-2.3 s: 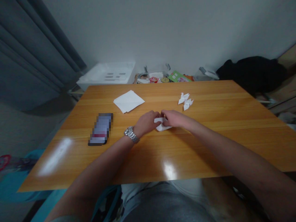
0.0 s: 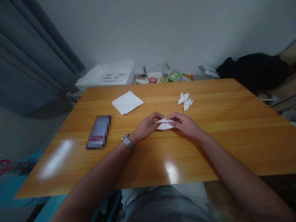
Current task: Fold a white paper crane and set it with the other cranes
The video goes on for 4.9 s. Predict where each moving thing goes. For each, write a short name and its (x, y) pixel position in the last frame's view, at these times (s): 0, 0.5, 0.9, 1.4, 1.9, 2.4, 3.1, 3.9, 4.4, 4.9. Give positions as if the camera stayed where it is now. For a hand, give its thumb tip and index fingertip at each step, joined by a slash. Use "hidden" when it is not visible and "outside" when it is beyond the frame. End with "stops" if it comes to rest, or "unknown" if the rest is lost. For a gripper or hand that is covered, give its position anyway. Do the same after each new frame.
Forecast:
partly folded white paper with punched holes: (166, 125) (166, 126) (167, 128) (166, 129) (166, 127) (164, 127) (165, 134) (167, 124) (166, 128) (166, 128)
left hand: (162, 123)/(163, 120) (164, 123)/(164, 121) (165, 122)/(165, 121) (164, 123)/(163, 124) (162, 121)/(161, 122) (162, 121)/(160, 123) (165, 127)/(164, 128) (163, 122)/(163, 119) stops
right hand: (169, 122)/(167, 121) (169, 123)/(167, 122) (170, 124)/(167, 121) (169, 125)/(167, 120) (171, 121)/(169, 122) (171, 121)/(168, 123) (167, 130)/(167, 130) (169, 121)/(172, 121) (166, 127)/(166, 127) (166, 128)/(166, 127)

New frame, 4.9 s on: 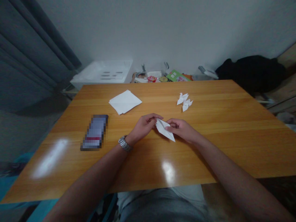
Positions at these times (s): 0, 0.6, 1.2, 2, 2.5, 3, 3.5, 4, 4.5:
left hand: (157, 120)/(162, 119) (161, 120)/(163, 119) (160, 119)/(162, 119) (162, 123)/(163, 125) (164, 125)/(163, 127) (161, 119)/(165, 127) (164, 126)/(164, 127) (162, 122)/(162, 125) (163, 126)/(164, 127)

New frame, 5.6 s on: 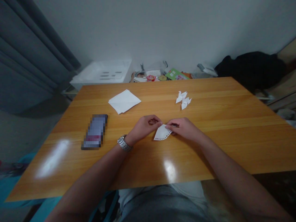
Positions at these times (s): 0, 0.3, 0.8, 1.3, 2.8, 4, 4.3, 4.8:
partly folded white paper with punched holes: (163, 133) (162, 134) (162, 132) (162, 130) (164, 131) (167, 123) (166, 127) (165, 127)
right hand: (166, 127)/(166, 130) (166, 127)/(164, 129) (167, 125)/(166, 128) (169, 121)/(168, 125) (168, 122)/(166, 124) (171, 121)/(166, 119) (169, 123)/(164, 122) (167, 122)/(164, 123)

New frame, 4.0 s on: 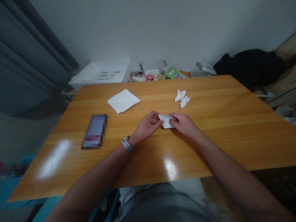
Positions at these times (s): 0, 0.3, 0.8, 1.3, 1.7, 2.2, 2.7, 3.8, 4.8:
right hand: (171, 120)/(165, 118) (168, 122)/(163, 121) (166, 121)/(163, 122) (169, 120)/(164, 119) (168, 118)/(164, 119) (166, 120)/(165, 121) (166, 120)/(165, 122) (168, 116)/(167, 117) (170, 115)/(170, 114)

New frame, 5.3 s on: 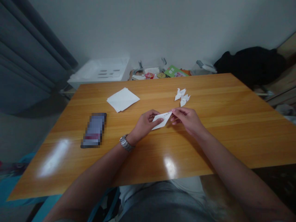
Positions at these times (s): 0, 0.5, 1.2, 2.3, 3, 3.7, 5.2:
left hand: (164, 120)/(160, 118) (164, 120)/(160, 118) (165, 120)/(161, 119) (165, 121)/(162, 120) (165, 120)/(162, 119) (159, 115)/(157, 115) (163, 120)/(162, 122)
right hand: (172, 110)/(171, 114) (171, 112)/(172, 113) (172, 110)/(172, 115) (171, 112)/(171, 118) (168, 115)/(169, 118) (169, 113)/(169, 115) (165, 119)/(165, 123)

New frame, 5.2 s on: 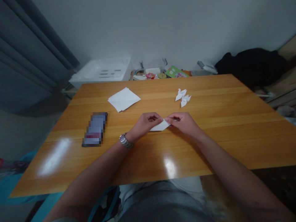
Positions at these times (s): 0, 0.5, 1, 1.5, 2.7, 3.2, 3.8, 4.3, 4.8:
partly folded white paper with punched holes: (161, 126) (160, 125) (162, 122) (164, 125) (168, 125) (169, 123) (167, 125) (166, 123) (163, 118)
left hand: (164, 120)/(162, 122) (163, 119)/(161, 121) (162, 117)/(161, 117) (162, 121)/(161, 122) (162, 117)/(161, 123) (156, 110)/(163, 116) (161, 117)/(160, 121) (160, 116)/(160, 119) (162, 123)/(164, 119)
right hand: (165, 119)/(165, 123) (165, 120)/(164, 122) (168, 117)/(167, 121) (166, 121)/(164, 123) (166, 120)/(166, 123) (168, 118)/(168, 122) (166, 120)/(164, 123) (165, 122)/(164, 122) (169, 117)/(164, 116)

